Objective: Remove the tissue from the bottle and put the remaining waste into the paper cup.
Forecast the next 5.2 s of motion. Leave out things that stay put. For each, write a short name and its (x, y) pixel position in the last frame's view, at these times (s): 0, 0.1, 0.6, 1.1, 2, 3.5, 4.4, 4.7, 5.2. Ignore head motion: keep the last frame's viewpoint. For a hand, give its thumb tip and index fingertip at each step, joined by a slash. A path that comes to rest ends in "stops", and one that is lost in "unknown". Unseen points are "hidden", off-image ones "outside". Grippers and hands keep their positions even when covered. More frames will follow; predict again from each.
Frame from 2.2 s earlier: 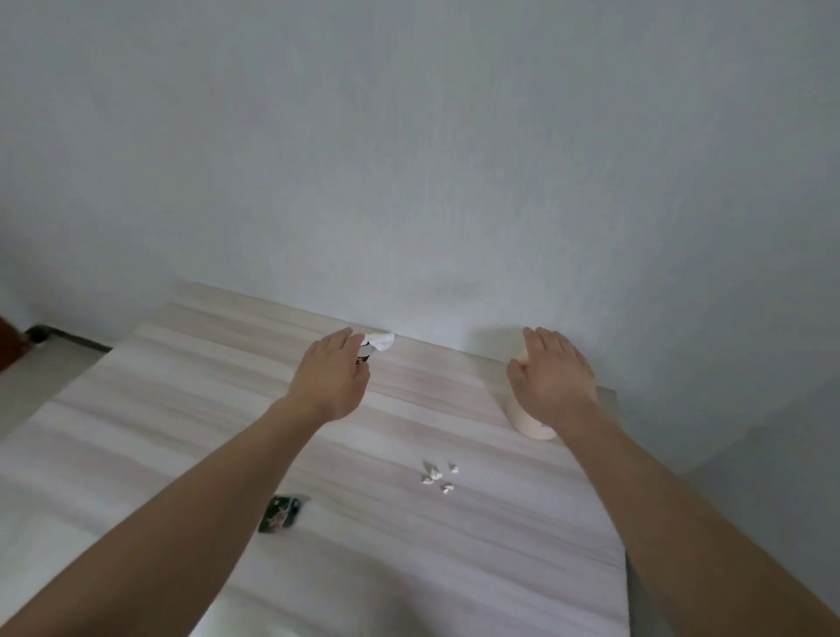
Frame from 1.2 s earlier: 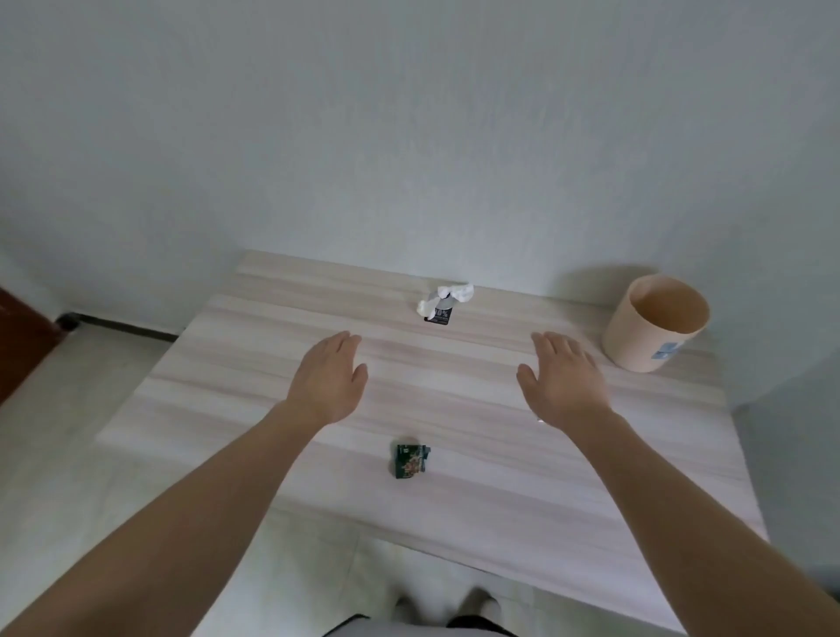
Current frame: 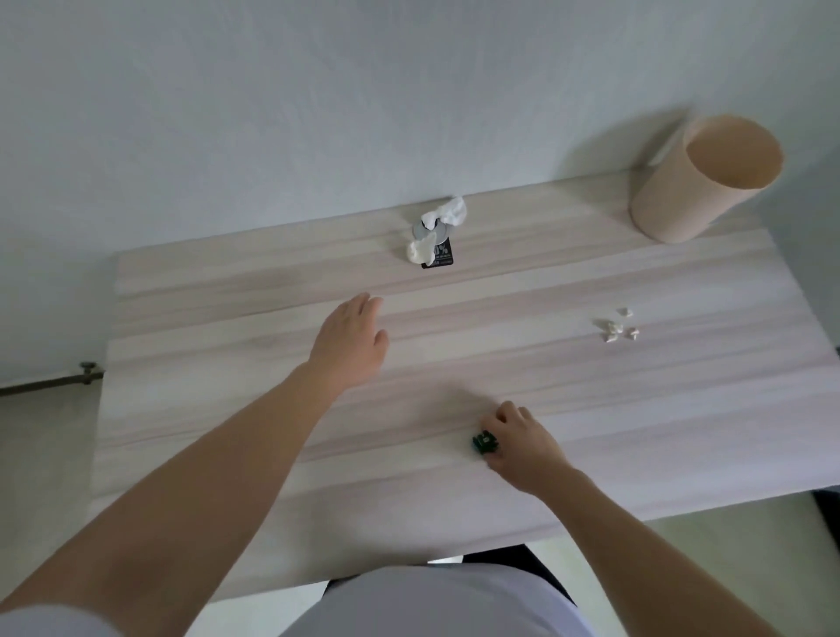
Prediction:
green snack wrapper: (486, 443) (487, 436) (518, 311) (498, 237) (441, 224) (672, 353) (674, 330) (658, 323) (642, 324)
larger twisted white tissue: (448, 213) (448, 213) (448, 213) (448, 213) (432, 224) hidden hidden hidden hidden
left hand: (377, 331)/(375, 303) (384, 321)/(379, 299) (424, 262)/(426, 240) (409, 260)/(415, 254) (380, 245)/(380, 248) (522, 356)/(522, 325) (613, 347)/(624, 315) (615, 345)/(622, 317) (611, 330)/(607, 326)
right hand: (488, 455)/(485, 432) (487, 446)/(487, 430) (523, 314)/(526, 314) (505, 242)/(501, 238) (443, 228)/(438, 218) (683, 358)/(650, 343) (656, 345)/(653, 302) (642, 339)/(634, 294) (629, 332)/(622, 317)

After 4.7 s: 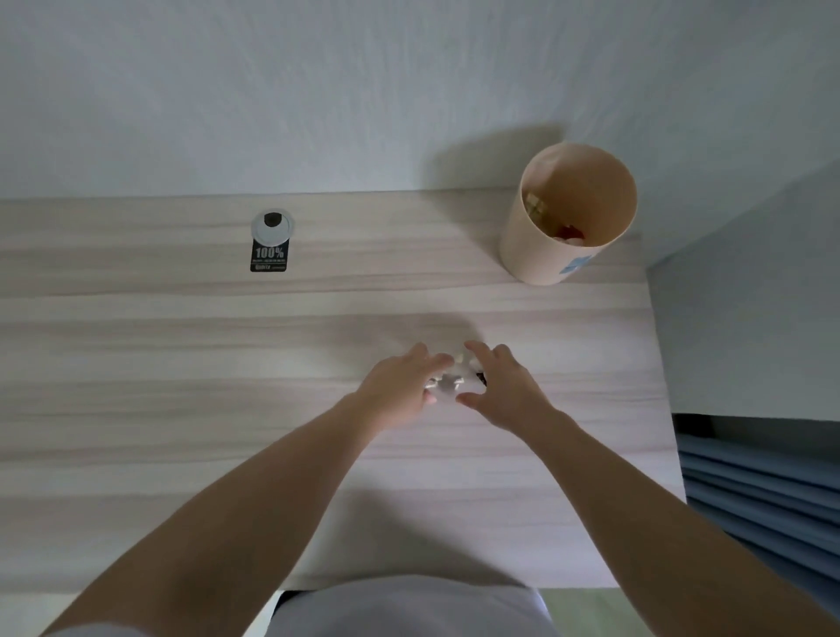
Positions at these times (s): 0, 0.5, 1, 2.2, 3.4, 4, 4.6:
green snack wrapper: (482, 378) (468, 375) (464, 382) (469, 376) hidden (517, 385) (588, 445)
small white paper scraps: (448, 381) (446, 379) (440, 376) (396, 371) (477, 373) (511, 376) (582, 436)
left hand: (432, 394)/(448, 363) (433, 376)/(434, 370) (427, 374)/(422, 371) (397, 372)/(392, 369) (375, 371)/(382, 375) (357, 364)/(362, 369) (369, 379)/(373, 378)
right hand: (458, 393)/(469, 340) (449, 382)/(453, 363) (458, 377)/(457, 379) (471, 374)/(464, 374) (488, 380)/(486, 387) (516, 380)/(510, 387) (578, 436)/(576, 443)

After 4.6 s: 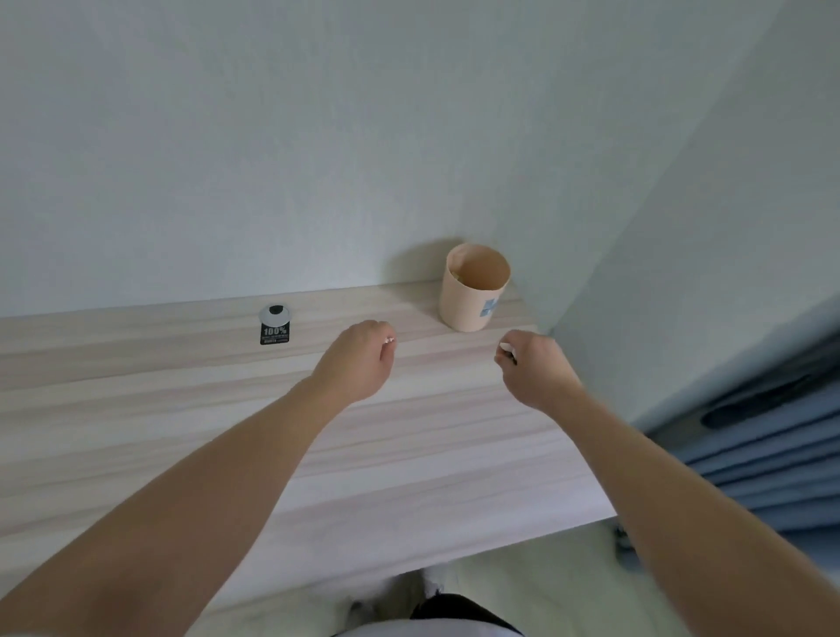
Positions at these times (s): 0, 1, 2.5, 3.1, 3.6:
green snack wrapper: (511, 356) (625, 228) (583, 231) (553, 225) (495, 236)
small white paper scraps: (505, 347) (625, 217) (582, 226) (550, 218) (491, 229)
left hand: (389, 340)/(389, 344) (526, 212)/(522, 217) (499, 217)/(484, 188) (446, 212)/(433, 187) (389, 221)/(376, 197)
right hand: (504, 351)/(505, 359) (618, 225)/(616, 230) (576, 232)/(580, 234) (545, 222)/(546, 228) (492, 233)/(487, 235)

